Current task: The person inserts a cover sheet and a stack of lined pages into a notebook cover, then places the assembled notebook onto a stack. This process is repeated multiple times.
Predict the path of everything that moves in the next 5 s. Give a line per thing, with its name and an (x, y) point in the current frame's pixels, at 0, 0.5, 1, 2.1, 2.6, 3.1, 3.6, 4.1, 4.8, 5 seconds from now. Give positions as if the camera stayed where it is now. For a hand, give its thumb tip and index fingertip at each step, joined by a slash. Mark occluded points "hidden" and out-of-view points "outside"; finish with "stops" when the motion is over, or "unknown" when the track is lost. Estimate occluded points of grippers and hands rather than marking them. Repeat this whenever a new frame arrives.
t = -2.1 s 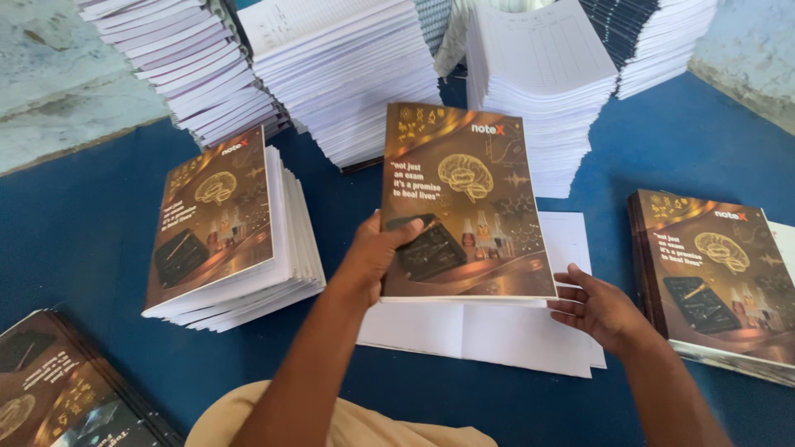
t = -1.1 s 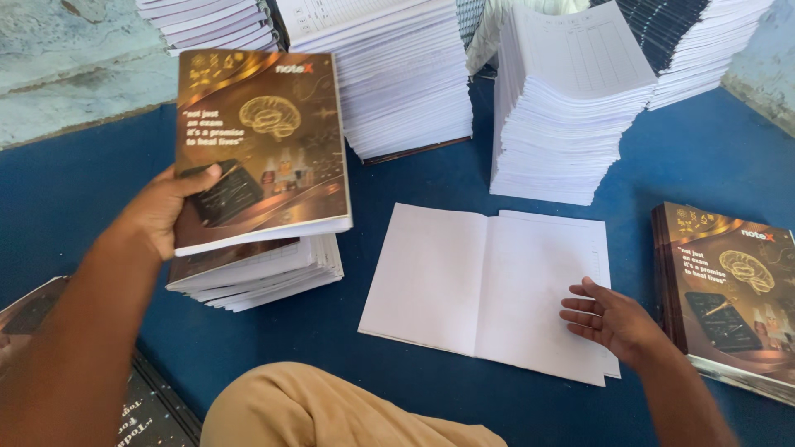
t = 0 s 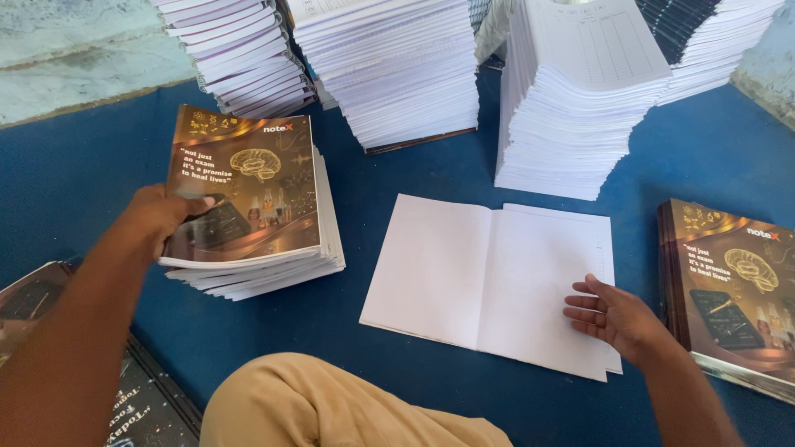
left hand: (211, 201)/(197, 200) (211, 213)/(189, 222) (216, 220)/(180, 218) (216, 219)/(181, 218) (217, 220)/(179, 222) (242, 207)/(202, 163) (417, 234)/(395, 190) (435, 275)/(416, 242) (442, 295)/(435, 276) (443, 296)/(435, 277)
right hand: (591, 277)/(578, 290) (578, 283)/(571, 299) (573, 294)/(569, 299) (567, 303)/(568, 302) (571, 303)/(568, 303) (571, 305)/(569, 303) (571, 302)/(568, 301) (571, 301)/(568, 299) (562, 302)/(571, 289) (561, 303)/(572, 290)

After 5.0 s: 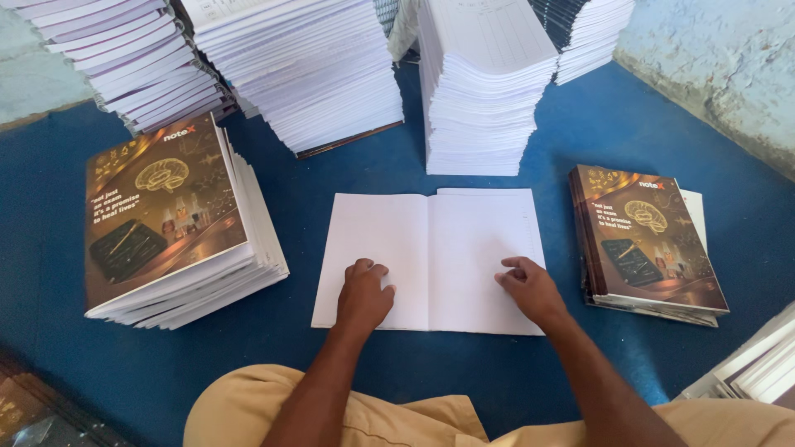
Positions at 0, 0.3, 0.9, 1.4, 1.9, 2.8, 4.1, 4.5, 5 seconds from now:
brown noteX cover: (648, 237) (648, 237) (648, 237) (644, 235) (637, 241) (576, 248) (498, 260) (492, 262) (489, 256)
left hand: (392, 287)/(383, 271) (391, 288)/(384, 272) (389, 285)/(383, 270) (388, 285)/(381, 270) (389, 287)/(383, 270) (391, 286)/(383, 270) (424, 272)/(458, 292) (442, 305)/(437, 281) (432, 301)/(429, 272)
right hand: (498, 277)/(506, 264) (521, 258)/(533, 240) (568, 251)/(585, 225) (569, 261)/(619, 235) (583, 268)/(597, 257) (516, 275)/(525, 277) (441, 291)/(455, 246) (459, 288)/(460, 253) (519, 260)/(547, 265)

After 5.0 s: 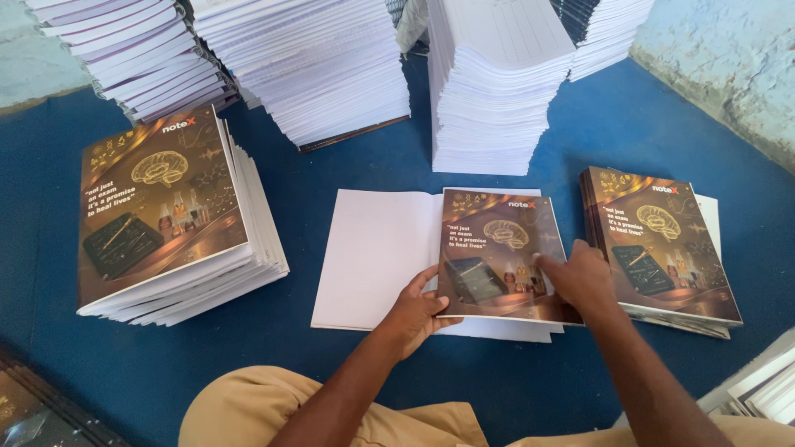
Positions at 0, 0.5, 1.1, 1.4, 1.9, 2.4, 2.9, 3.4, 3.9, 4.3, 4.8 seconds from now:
brown noteX cover: (507, 255) (512, 254) (513, 251) (510, 246) (491, 240) (464, 243) (455, 255) (448, 252) (448, 251) (452, 256) (452, 260)
left hand: (446, 299)/(442, 268) (452, 298)/(446, 271) (459, 307)/(442, 271) (462, 295)/(445, 278) (448, 277)/(452, 286) (439, 268)/(448, 285) (420, 251)/(438, 276) (425, 265)/(418, 258) (391, 220)/(399, 220) (362, 235)/(356, 221) (353, 252)/(350, 233)
right hand: (536, 259)/(565, 265) (542, 256)/(557, 256) (567, 242)/(580, 209) (558, 232)/(572, 206) (530, 210)/(514, 241) (484, 250)/(475, 247) (448, 289)/(468, 257) (442, 309)/(461, 265) (444, 313)/(465, 268) (461, 311)/(471, 272) (505, 304)/(511, 266)

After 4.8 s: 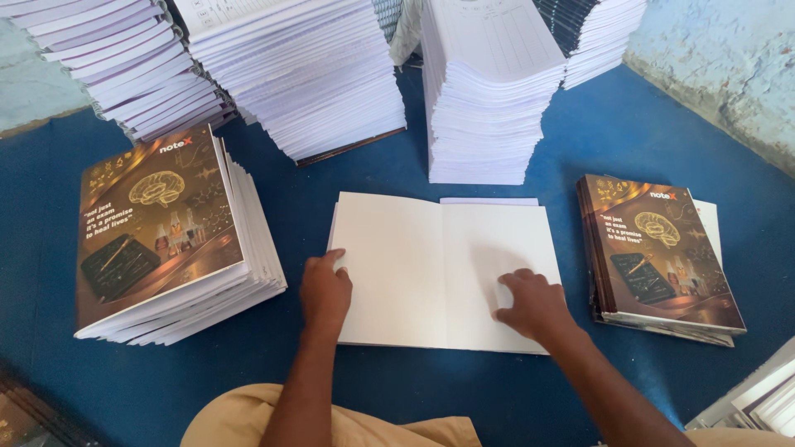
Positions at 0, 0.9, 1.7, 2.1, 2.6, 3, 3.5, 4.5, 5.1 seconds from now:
bundle of lined pages with index sheet: (497, 36) (497, 36) (497, 36) (498, 42) (498, 41) (499, 41) (502, 39) (509, 79) (486, 184)
left hand: (343, 269)/(339, 250) (366, 280)/(357, 264) (419, 122)/(418, 126) (456, 60)/(439, 68) (458, 62)/(446, 64) (463, 39)/(457, 50) (472, 49)/(472, 61) (463, 136)/(466, 135) (426, 257)/(432, 251)
right hand: (497, 317)/(502, 278) (516, 323)/(520, 277) (515, 318)/(520, 281) (520, 317)/(521, 285) (522, 309)/(521, 285) (522, 309)/(520, 285) (521, 310)/(520, 289) (518, 315)/(519, 285) (506, 296)/(518, 271)

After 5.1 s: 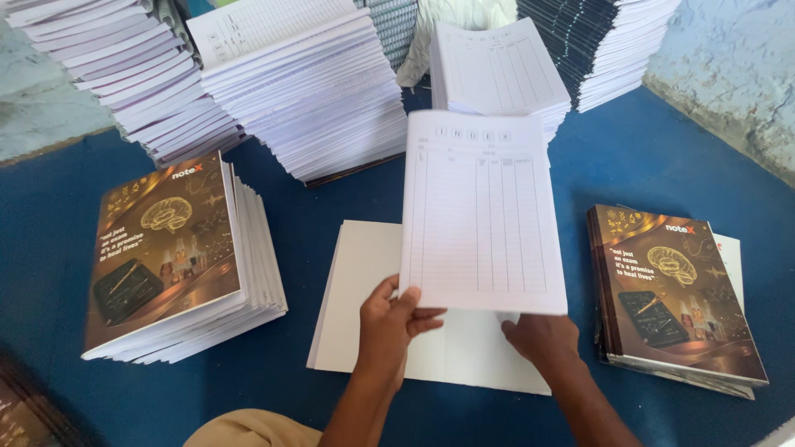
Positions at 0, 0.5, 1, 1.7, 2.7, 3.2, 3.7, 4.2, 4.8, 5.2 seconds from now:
brown noteX cover: (437, 325) (437, 325) (437, 325) (437, 325) (432, 315) (430, 317) (426, 314) (419, 310) (418, 288) (469, 293)
bundle of lined pages with index sheet: (482, 211) (483, 264) (499, 282) (513, 299) (514, 306) (514, 305) (513, 302) (509, 305) (504, 304) (531, 303)
left hand: (414, 287)/(422, 278) (417, 328)/(423, 320) (431, 339)/(437, 330) (441, 345)/(449, 343) (365, 332)/(331, 317) (331, 328)/(320, 305) (336, 321)/(328, 299) (324, 302)/(342, 293) (407, 313)/(421, 314) (417, 316)/(438, 325)
right hand: (504, 323)/(518, 297) (553, 270)/(530, 279) (530, 278)/(523, 284) (535, 302)/(536, 291) (536, 310)/(545, 301) (533, 310)/(543, 298) (531, 307)/(540, 295) (525, 307)/(535, 295) (521, 308)/(528, 297) (519, 308)/(526, 299)

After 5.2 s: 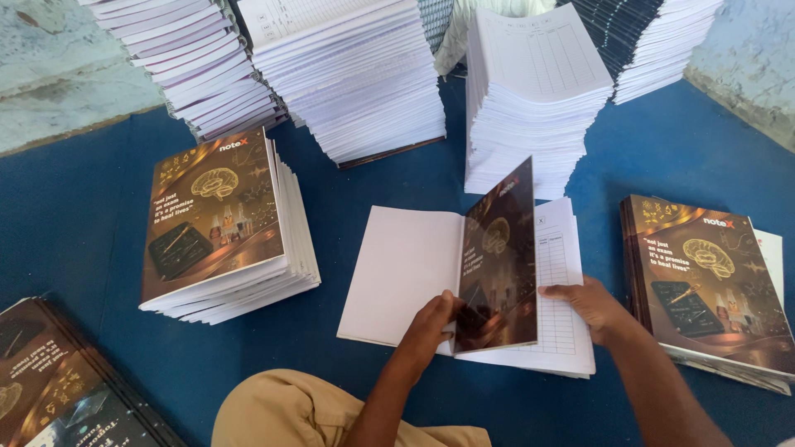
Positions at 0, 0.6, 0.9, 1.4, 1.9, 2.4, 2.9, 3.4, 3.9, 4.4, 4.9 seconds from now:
brown noteX cover: (497, 267) (515, 271) (522, 282) (522, 285) (521, 287) (513, 290) (511, 287) (507, 290) (503, 275) (509, 275) (511, 276)
bundle of lined pages with index sheet: (555, 286) (576, 284) hidden hidden hidden hidden hidden hidden hidden hidden hidden
left hand: (444, 290)/(463, 303) (468, 320)/(468, 307) (466, 335)/(475, 314) (469, 345)/(476, 319) (470, 332)/(472, 308) (456, 302)/(465, 289) (454, 303)/(458, 289) (457, 310)/(466, 301) (453, 302)/(463, 290) (456, 297)/(466, 287) (468, 304)/(471, 298)
right hand: (543, 291)/(550, 284) (547, 290)/(545, 287) (541, 310)/(541, 297) (584, 263)/(564, 284) (558, 282)/(555, 292) (547, 286)/(546, 294) (547, 283)/(549, 293) (538, 287)/(541, 294) (542, 275)/(554, 267) (541, 272)/(545, 274) (541, 273)/(543, 276)

